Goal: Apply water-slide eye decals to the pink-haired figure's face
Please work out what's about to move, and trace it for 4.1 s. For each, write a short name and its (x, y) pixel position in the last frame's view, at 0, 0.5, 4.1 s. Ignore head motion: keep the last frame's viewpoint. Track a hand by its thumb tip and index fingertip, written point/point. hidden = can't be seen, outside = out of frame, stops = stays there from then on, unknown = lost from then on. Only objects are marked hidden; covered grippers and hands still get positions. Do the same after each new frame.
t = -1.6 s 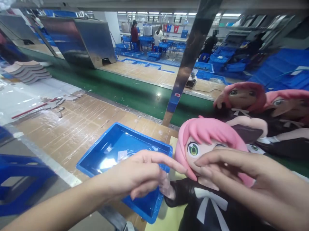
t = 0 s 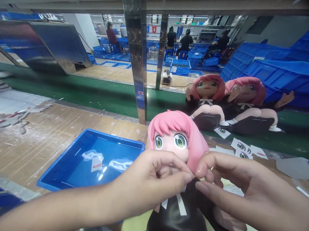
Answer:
left hand: (193, 175)/(191, 187) (195, 173)/(196, 185) (186, 173)/(187, 172)
right hand: (192, 185)/(197, 187) (194, 183)/(197, 181) (199, 180)/(201, 176)

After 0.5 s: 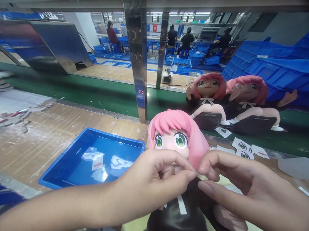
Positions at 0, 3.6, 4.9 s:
small water-slide decal with lash marks: (199, 176) (194, 172) (194, 172)
left hand: (195, 172)/(196, 184) (186, 172)/(187, 171) (186, 172)/(185, 174)
right hand: (194, 182)/(197, 181) (200, 179)/(202, 175) (199, 176)/(203, 178)

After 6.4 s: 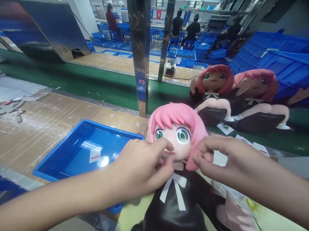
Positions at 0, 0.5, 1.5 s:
small water-slide decal with lash marks: (193, 158) (187, 150) hidden
left hand: (168, 157)/(173, 154) (173, 157)/(180, 153) (179, 154)/(187, 150)
right hand: (196, 156)/(206, 167) (195, 156)/(203, 161) (206, 148)/(211, 144)

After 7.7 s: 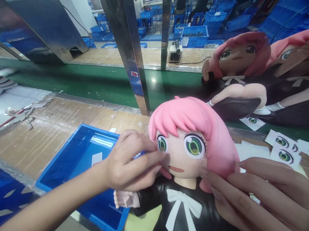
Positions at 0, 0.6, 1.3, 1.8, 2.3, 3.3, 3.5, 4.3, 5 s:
small water-slide decal with lash marks: (190, 160) (190, 160) (195, 164) (200, 166) (207, 168) (216, 172) (216, 171) (214, 170) (218, 172)
left hand: (152, 162)/(162, 155) (146, 225)/outside (152, 219)/outside (160, 225)/outside (161, 227)/outside (156, 222)/outside (160, 224)/outside (159, 224)/outside (161, 227)/outside

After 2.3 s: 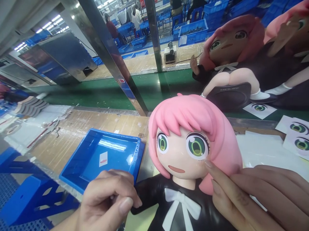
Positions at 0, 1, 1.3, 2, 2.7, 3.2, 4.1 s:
left hand: (132, 198)/(140, 209) (129, 195)/(137, 207) (130, 195)/(138, 208) (132, 196)/(139, 207) (132, 198)/(139, 207) (133, 198)/(141, 206) (134, 181)/(145, 183)
right hand: (207, 192)/(209, 177) (207, 181)/(202, 175) (228, 189)/(220, 180) (209, 193)/(203, 180) (212, 192)/(207, 180) (208, 188)/(204, 174) (222, 192)/(212, 174)

